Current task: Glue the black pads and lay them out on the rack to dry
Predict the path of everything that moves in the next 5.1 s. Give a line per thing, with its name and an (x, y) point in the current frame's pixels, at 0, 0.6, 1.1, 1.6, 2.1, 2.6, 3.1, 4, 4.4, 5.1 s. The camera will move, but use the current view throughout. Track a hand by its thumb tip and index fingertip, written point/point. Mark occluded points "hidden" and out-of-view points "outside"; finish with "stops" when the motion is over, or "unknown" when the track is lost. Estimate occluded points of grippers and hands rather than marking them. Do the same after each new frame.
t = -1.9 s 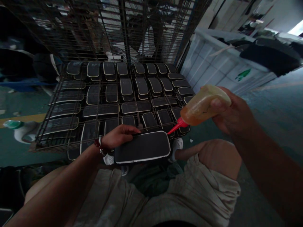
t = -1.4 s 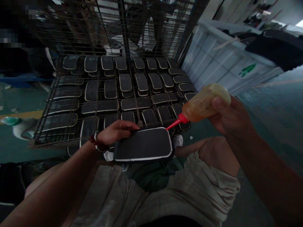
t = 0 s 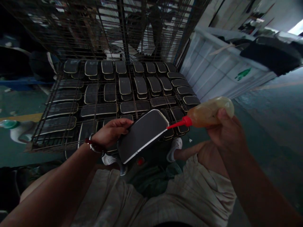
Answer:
glue squeeze bottle with red nozzle: (208, 113) (203, 113) (190, 123) (178, 132) (175, 133) (175, 121) (159, 131) (162, 138) (163, 140) (176, 138)
black pad with white edge: (143, 136) (143, 133) (142, 133) (138, 131) (131, 123) (126, 115) (123, 113) (112, 106) (128, 105) (149, 123)
left hand: (129, 133)/(135, 125) (132, 131)/(136, 123) (131, 130)/(135, 122) (128, 128)/(131, 120) (122, 123)/(124, 115) (116, 117)/(117, 109) (114, 116)/(110, 109) (114, 116)/(110, 111) (130, 115)/(124, 111) (136, 136)/(136, 132)
right hand: (219, 109)/(216, 105) (212, 111)/(213, 107) (198, 123)/(200, 114) (186, 134)/(188, 117) (182, 135)/(185, 117) (182, 124)/(191, 108) (161, 138)/(175, 119) unknown

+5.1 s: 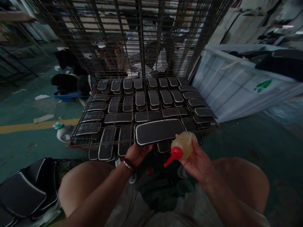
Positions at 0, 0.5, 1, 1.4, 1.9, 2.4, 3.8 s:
glue squeeze bottle with red nozzle: (183, 146) (180, 144) (225, 114) (223, 121) (227, 121) (217, 130) (180, 160)
black pad with white edge: (160, 131) (158, 139) (159, 149) (159, 148) (159, 146) (158, 143) (147, 137)
left hand: (147, 142)/(147, 138) (148, 150)/(152, 140) (143, 157)/(152, 149) (144, 157)/(152, 148) (144, 155)/(151, 146) (145, 153)/(151, 143) (141, 143)/(145, 136)
right hand: (192, 138)/(183, 135) (183, 134)/(176, 133) (237, 110)/(234, 105) (235, 118)/(232, 111) (236, 119)/(236, 115) (226, 128)/(227, 125) (185, 164)/(193, 143)

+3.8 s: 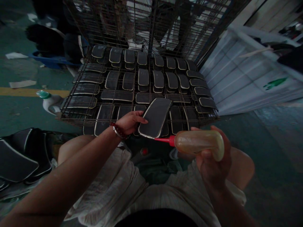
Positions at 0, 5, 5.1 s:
glue squeeze bottle with red nozzle: (197, 143) (201, 111) (205, 108)
black pad with white edge: (155, 118) (128, 76) (128, 76)
black pad with white edge: (17, 161) (22, 113) (50, 99)
left hand: (149, 123)/(152, 117) (10, 115)/outside (37, 100)/(31, 97)
right hand: (205, 148)/(214, 128) (208, 110)/(206, 107) (213, 107)/(211, 103)

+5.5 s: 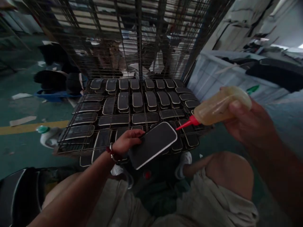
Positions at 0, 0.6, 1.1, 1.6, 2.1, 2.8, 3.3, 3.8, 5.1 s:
glue squeeze bottle with red nozzle: (219, 106) (209, 122) (211, 127) (210, 127) (214, 132) (217, 127) (207, 133) (195, 143) (185, 138)
black pad with white edge: (152, 145) (153, 159) (154, 162) (153, 160) (153, 155) (156, 147) (155, 147) (151, 145) (140, 127)
left hand: (142, 143)/(147, 137) (144, 153)/(151, 148) (145, 154)/(152, 149) (144, 152)/(151, 147) (142, 148)/(148, 143) (146, 146)/(148, 138) (146, 144)/(148, 137) (144, 141)/(145, 136) (132, 128)/(133, 122)
right hand: (230, 103)/(225, 93) (216, 123)/(212, 105) (221, 125)/(216, 115) (219, 126)/(215, 116) (225, 131)/(218, 120) (227, 125)/(225, 121) (216, 132)/(214, 127) (205, 143)/(204, 132) (191, 141)/(200, 127)

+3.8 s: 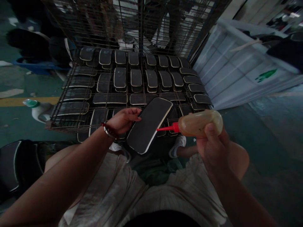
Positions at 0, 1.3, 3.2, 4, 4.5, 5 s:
glue squeeze bottle with red nozzle: (199, 124) (190, 118) (217, 89) (148, 116) (173, 111) (192, 119)
black pad with white edge: (150, 125) (138, 106) (127, 101) (140, 97) (149, 95) (166, 116)
left hand: (141, 120)/(143, 115) (129, 106)/(130, 99) (122, 103)/(119, 100) unknown
right hand: (211, 124)/(210, 113) (196, 121)/(211, 106) (235, 89)/(219, 82) (158, 113)/(152, 108) (181, 106)/(174, 101) (198, 109)/(187, 107)

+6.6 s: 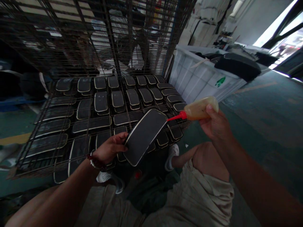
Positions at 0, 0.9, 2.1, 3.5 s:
glue squeeze bottle with red nozzle: (200, 109) (188, 128) (166, 154) (163, 134)
black pad with white edge: (145, 137) (143, 136) (133, 137) (132, 132)
left hand: (129, 151)/(132, 139) (128, 150)/(131, 139) (123, 146)/(127, 136) (127, 145)/(126, 135)
right hand: (208, 106)/(206, 102) (196, 129)/(199, 118) (170, 160)/(178, 136) (171, 128)/(167, 127)

